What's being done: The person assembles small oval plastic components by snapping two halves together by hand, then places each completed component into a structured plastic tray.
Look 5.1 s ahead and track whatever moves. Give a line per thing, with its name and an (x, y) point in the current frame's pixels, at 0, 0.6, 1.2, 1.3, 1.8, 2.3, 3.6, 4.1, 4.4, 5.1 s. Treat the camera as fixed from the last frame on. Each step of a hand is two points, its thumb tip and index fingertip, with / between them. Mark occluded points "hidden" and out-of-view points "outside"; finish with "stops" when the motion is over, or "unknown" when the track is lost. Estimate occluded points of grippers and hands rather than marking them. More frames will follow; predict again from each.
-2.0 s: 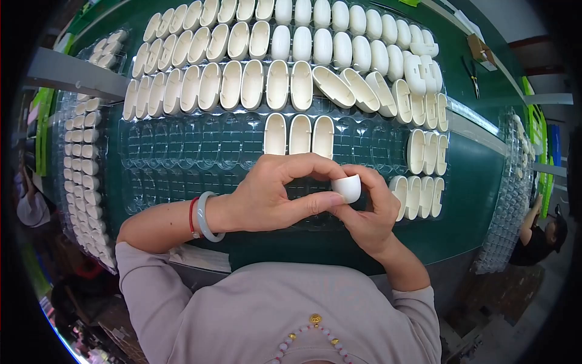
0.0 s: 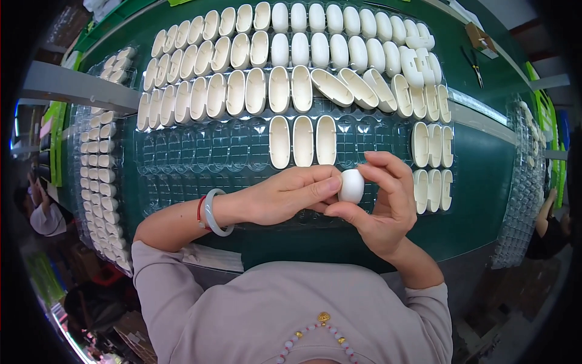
left hand: (339, 179)/(347, 197) (341, 192)/(357, 189) (337, 181)/(345, 183) (336, 181)/(341, 181) (333, 174)/(346, 172) (332, 174)/(347, 175) (341, 207)/(356, 172) (334, 209)/(350, 165) (329, 198)/(341, 153) (332, 205)/(347, 162)

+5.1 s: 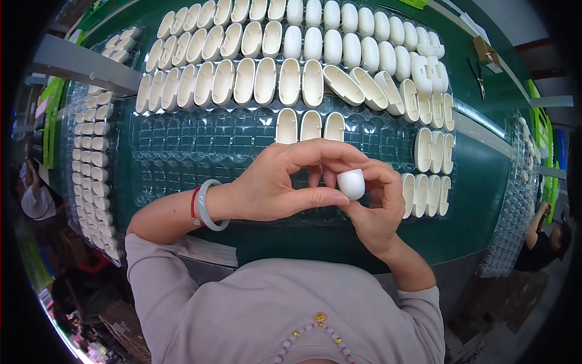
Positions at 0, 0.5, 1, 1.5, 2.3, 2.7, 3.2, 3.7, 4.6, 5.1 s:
white oval plastic shell: (351, 184) (347, 186) (343, 133) (360, 60) (355, 68) (354, 64) (354, 69) (355, 69) (341, 74) (356, 66)
left hand: (337, 203)/(355, 161) (343, 208)/(356, 166) (339, 162)/(363, 108) (358, 91)/(381, 44) (352, 92)/(370, 52) (359, 86)/(369, 52) (353, 88)/(372, 53) (355, 90)/(372, 54) (334, 44)/(360, 61) (367, 91)/(366, 31)
right hand: (332, 196)/(359, 174) (329, 199)/(357, 180) (343, 154)/(348, 137) (350, 82)/(357, 55) (345, 85)/(351, 64) (347, 85)/(351, 63) (349, 86)/(354, 67) (350, 87)/(354, 67) (339, 90)/(343, 72) (349, 84)/(356, 61)

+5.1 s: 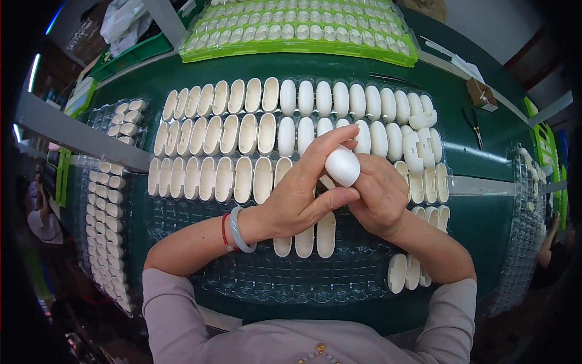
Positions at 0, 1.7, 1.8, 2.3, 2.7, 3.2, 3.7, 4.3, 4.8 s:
white oval plastic shell: (343, 167) (324, 185) (324, 185) (327, 184) (329, 190) (330, 188) (320, 180) (247, 216) (244, 215)
left hand: (353, 194)/(351, 128) (348, 217)/(345, 185) (347, 216)/(345, 185) (342, 212)/(345, 188) (335, 216)/(358, 182) (331, 212)/(358, 162) (328, 212)/(326, 169) (247, 234)/(264, 211) (241, 241)/(263, 210)
right hand: (339, 180)/(343, 162) (330, 196)/(329, 163) (331, 195)/(329, 164) (329, 197)/(332, 164) (329, 203)/(335, 174) (331, 200)/(339, 177) (359, 183)/(377, 152) outside outside

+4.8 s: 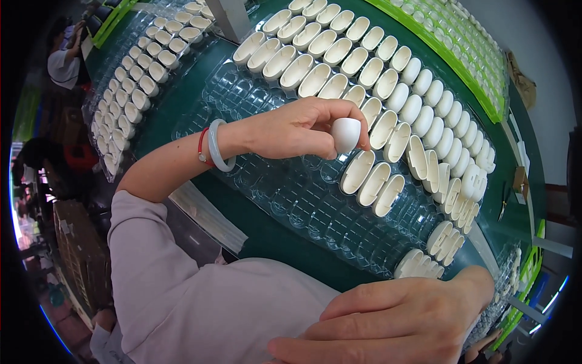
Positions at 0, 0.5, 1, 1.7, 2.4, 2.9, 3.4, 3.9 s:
white oval plastic shell: (346, 135) (343, 138) (261, 107) (163, 8) (516, 222) (507, 278) hidden hidden
left hand: (326, 156)/(362, 141) (328, 165)/(356, 148) (263, 131)/(274, 108) (157, 11)/(156, 8) (348, 199)/(377, 173) (344, 208)/(372, 192) (354, 216)/(383, 200) (356, 217)/(378, 204)
right hand: outside (391, 359)/(379, 361) outside (444, 267)/(443, 261) (507, 233)/(516, 227) (500, 283)/(504, 280) (508, 262)/(516, 256) (404, 273)/(402, 264)

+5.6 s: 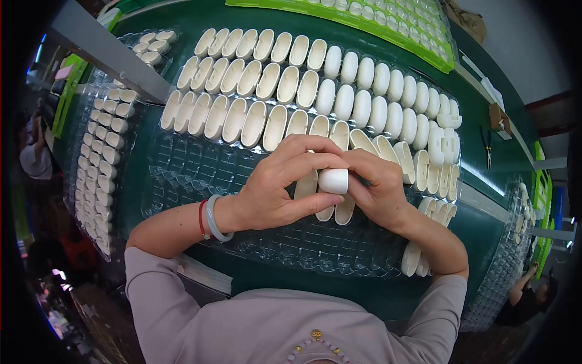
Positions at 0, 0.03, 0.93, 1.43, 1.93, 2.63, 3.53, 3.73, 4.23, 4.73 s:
white oval plastic shell: (334, 181) (333, 181) (331, 178) (336, 189) (340, 199) (335, 186) (341, 179) (343, 176) (342, 176) (342, 149)
left hand: (328, 201)/(344, 167) (328, 200)/(343, 167) (328, 200)/(342, 163) (323, 188)/(338, 159) (332, 193)/(345, 167) (318, 155)/(341, 174) (324, 164)/(345, 179) (326, 167)/(346, 181) (329, 169)/(346, 170) (322, 167)/(326, 121)
right hand: (337, 177)/(334, 165) (337, 178)/(333, 165) (337, 181)/(341, 174) (344, 180)/(349, 162) (346, 184)/(344, 165) (328, 211)/(327, 179) (329, 206)/(338, 166) (330, 201)/(343, 163) (329, 201)/(341, 161) (344, 179)/(350, 146)

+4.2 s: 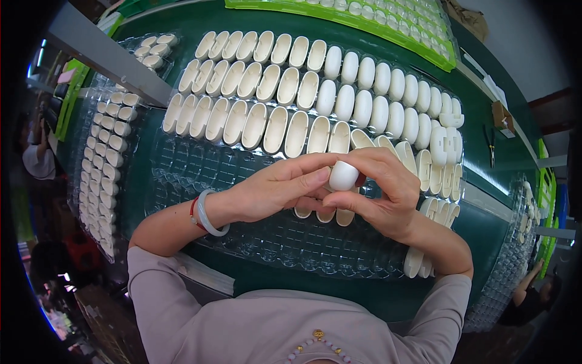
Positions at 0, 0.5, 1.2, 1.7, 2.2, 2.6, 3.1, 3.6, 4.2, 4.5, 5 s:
white oval plastic shell: (343, 177) (342, 149) (340, 178) (340, 186) (334, 162) (336, 158) (337, 166) (336, 166) (327, 168) (327, 177) (323, 180)
left hand: (329, 170)/(347, 170) (322, 168)/(326, 122) (329, 205)/(340, 164) (332, 209)/(340, 170) (313, 147)/(330, 132) (326, 190)/(342, 142) (324, 182)/(341, 148) (326, 179)/(344, 142) (325, 189)/(341, 142) (323, 183)/(337, 156) (306, 156)/(329, 166)
right hand: (329, 202)/(341, 162) (344, 180)/(350, 147) (335, 201)/(327, 177) (334, 203)/(322, 177) (337, 196)/(339, 162) (353, 171)/(335, 159) (347, 185)/(334, 169) (340, 196)/(330, 171) (333, 198)/(324, 176) (328, 205)/(317, 184) (328, 223)/(316, 191)

